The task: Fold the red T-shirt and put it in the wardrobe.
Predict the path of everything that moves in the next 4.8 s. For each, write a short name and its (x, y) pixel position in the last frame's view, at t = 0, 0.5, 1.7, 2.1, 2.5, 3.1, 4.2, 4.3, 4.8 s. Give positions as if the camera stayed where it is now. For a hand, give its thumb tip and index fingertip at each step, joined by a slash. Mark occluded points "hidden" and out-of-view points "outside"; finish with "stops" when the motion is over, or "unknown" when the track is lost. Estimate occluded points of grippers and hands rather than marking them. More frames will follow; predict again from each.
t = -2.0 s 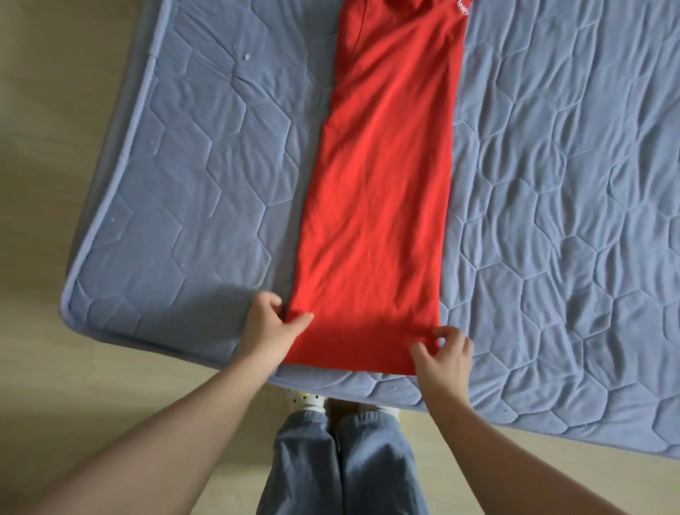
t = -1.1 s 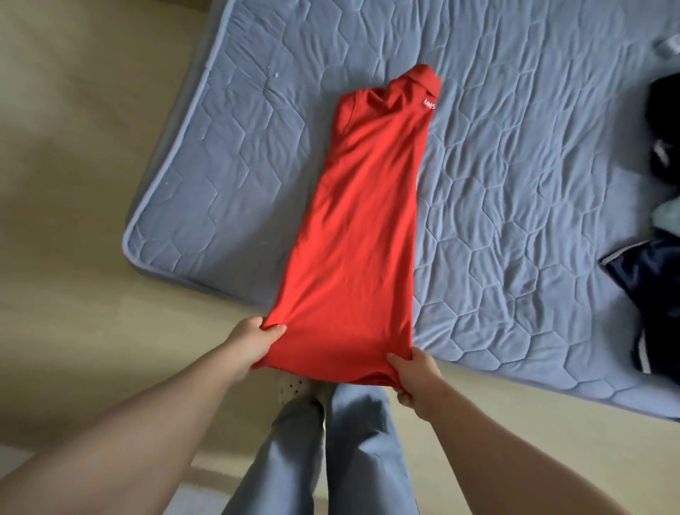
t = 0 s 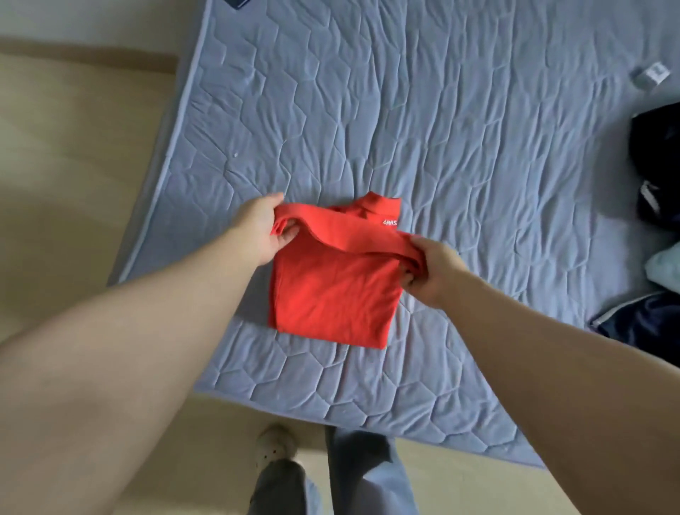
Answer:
red T-shirt: (338, 276) (346, 249) (343, 225) (349, 155) (332, 269) (334, 261) (332, 270) stops
left hand: (283, 195)/(287, 200) (309, 252)/(289, 243) (314, 205)/(315, 204) (296, 174)/(294, 171) (290, 283)/(286, 283) (294, 251)/(285, 251) (324, 268)/(319, 247) (324, 267)/(320, 245) (306, 259)/(297, 238)
right hand: (404, 239)/(402, 239) (381, 265)/(401, 267) (375, 220)/(377, 217) (384, 185)/(389, 192) (364, 293)/(370, 293) (377, 261)/(385, 260) (340, 268)/(352, 244) (339, 266)/(352, 243) (349, 263)/(376, 247)

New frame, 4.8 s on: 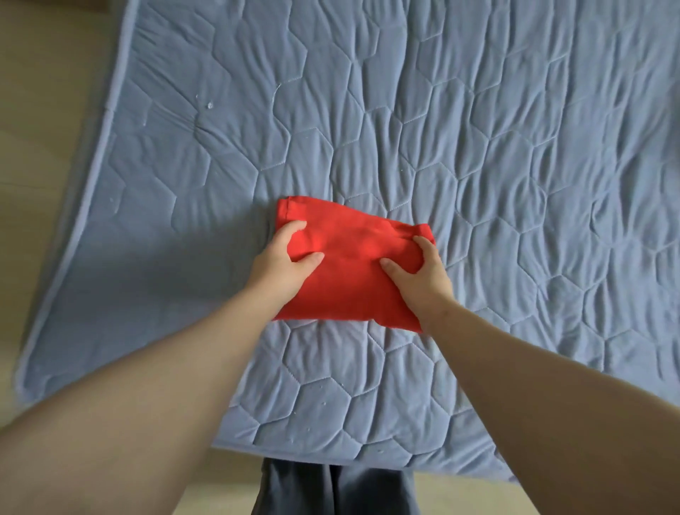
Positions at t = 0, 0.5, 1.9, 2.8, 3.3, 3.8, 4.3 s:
red T-shirt: (352, 265) (202, 167) hidden hidden hidden hidden hidden
left hand: (320, 252)/(306, 222) (83, 118)/(44, 70) unknown
right hand: (381, 256)/(413, 231) (312, 86)/(366, 20) unknown

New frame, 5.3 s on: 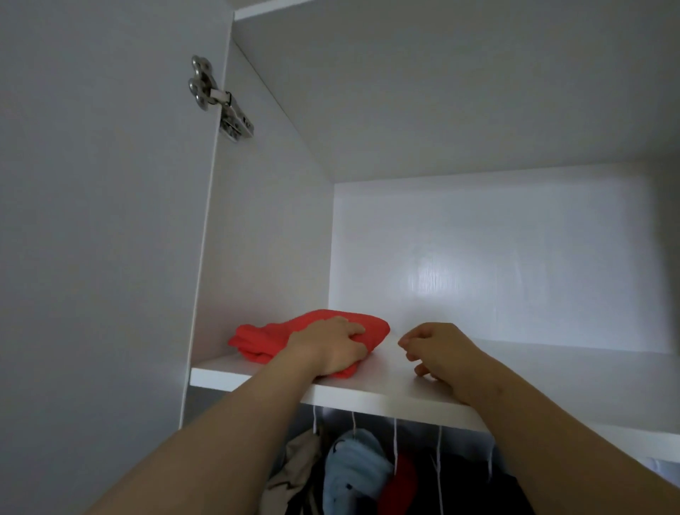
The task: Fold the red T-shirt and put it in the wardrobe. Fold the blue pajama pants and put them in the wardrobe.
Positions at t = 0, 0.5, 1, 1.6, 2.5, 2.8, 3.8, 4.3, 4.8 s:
red T-shirt: (308, 337) (285, 336) (280, 336) (229, 362) hidden hidden hidden hidden hidden
left hand: (364, 345)/(364, 324) (345, 337)/(338, 320) (347, 335)/(353, 322) (443, 436)/(468, 441) unknown
right hand: (400, 340)/(399, 345) (394, 344)/(395, 349) (397, 340)/(396, 348) (504, 480)/(494, 477) unknown

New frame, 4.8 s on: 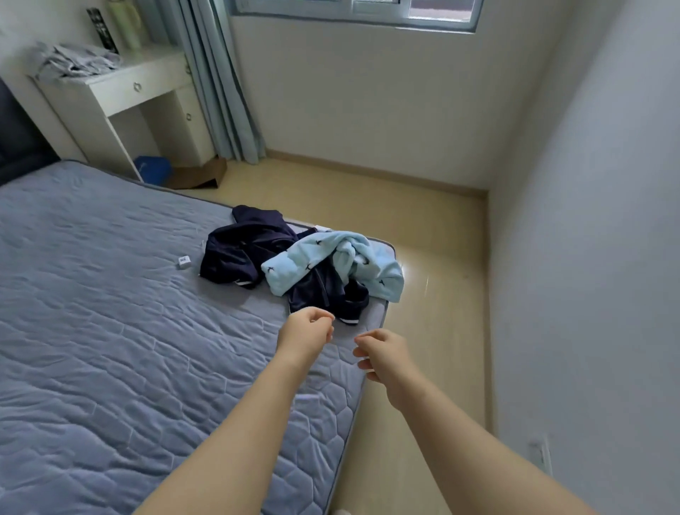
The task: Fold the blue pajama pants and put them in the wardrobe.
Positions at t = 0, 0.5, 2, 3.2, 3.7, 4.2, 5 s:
light blue patterned pajama pants: (338, 260) (338, 260) (332, 240) (285, 297) (270, 291) (256, 271) (273, 276)
left hand: (325, 319)/(336, 320) (319, 244)/(327, 239) (328, 262)/(332, 260) (230, 260)/(234, 251) (232, 232)/(218, 239) (217, 267)/(215, 280) (223, 205)/(232, 191)
right hand: (359, 341)/(354, 343) (347, 248)/(344, 247) (347, 238)/(344, 241) (269, 243)/(250, 236) (239, 205)/(234, 217) (234, 177)/(231, 184) (264, 218)/(247, 213)

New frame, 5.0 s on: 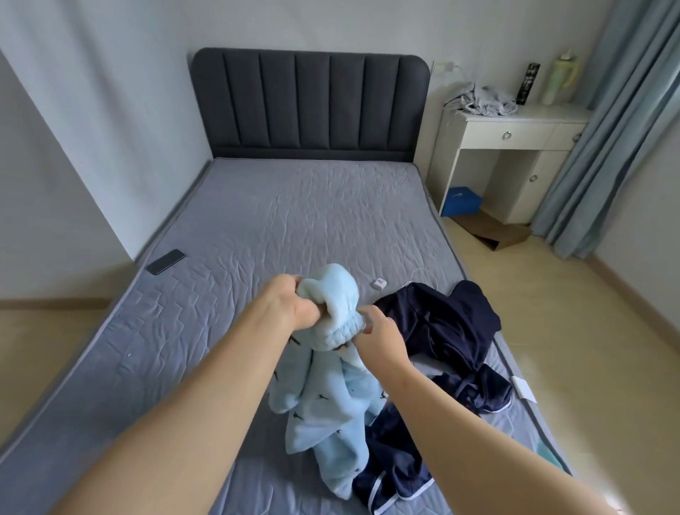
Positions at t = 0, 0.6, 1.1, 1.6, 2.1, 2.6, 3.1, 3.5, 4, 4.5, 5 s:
light blue patterned pajama pants: (327, 382) (332, 406) (329, 390) (323, 373) (329, 368) (328, 382) (323, 352) (316, 266) (300, 42) outside (291, 15)
left hand: (316, 286)/(331, 283) (317, 314)/(339, 291) (307, 289)/(315, 281) (346, 266)/(342, 267) (289, 277)/(283, 270) (322, 322)/(314, 323) (302, 257)/(286, 245) (257, 139)/(268, 120) outside outside outside
right hand: (352, 331)/(351, 310) (355, 324)/(346, 321) (346, 315)/(354, 313) (341, 340)/(329, 340) (349, 324)/(365, 341) (329, 311)/(344, 293) (334, 282)/(347, 281) (337, 129)/(345, 121) outside outside outside

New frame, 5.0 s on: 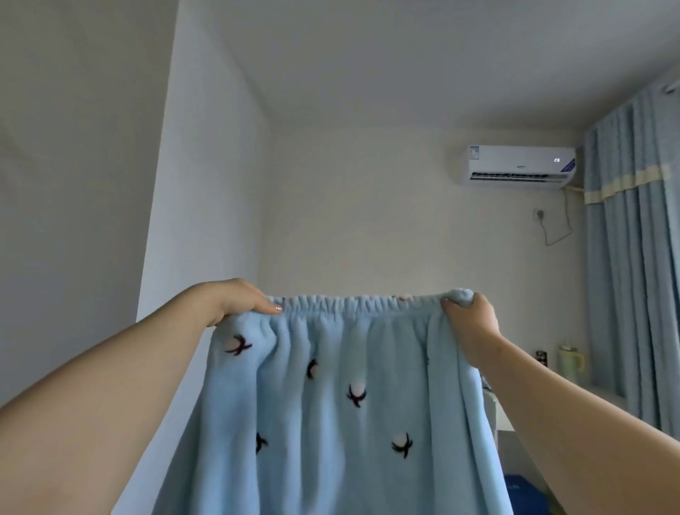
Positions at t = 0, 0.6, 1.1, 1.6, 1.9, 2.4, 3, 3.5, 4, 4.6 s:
light blue patterned pajama pants: (345, 409) (344, 456) (338, 465) (323, 461) (307, 460) (284, 466) (263, 456) (260, 455) (287, 492) (305, 407)
left hand: (281, 315)/(271, 322) (321, 336)/(314, 333) (356, 349)/(351, 323) (313, 353)/(318, 321) (293, 345)/(301, 318) (238, 344)/(246, 326) (222, 325)/(227, 330) (222, 336)/(227, 337) (252, 413)/(258, 414) (281, 306)/(277, 301)
right hand: (441, 297)/(446, 297) (378, 329)/(386, 330) (373, 320)/(350, 342) (348, 372)/(342, 344) (325, 396)/(358, 382) (327, 342)/(343, 329) (291, 359)/(292, 314) (311, 344)/(321, 347) (318, 414)/(321, 421) (344, 318)/(349, 310)

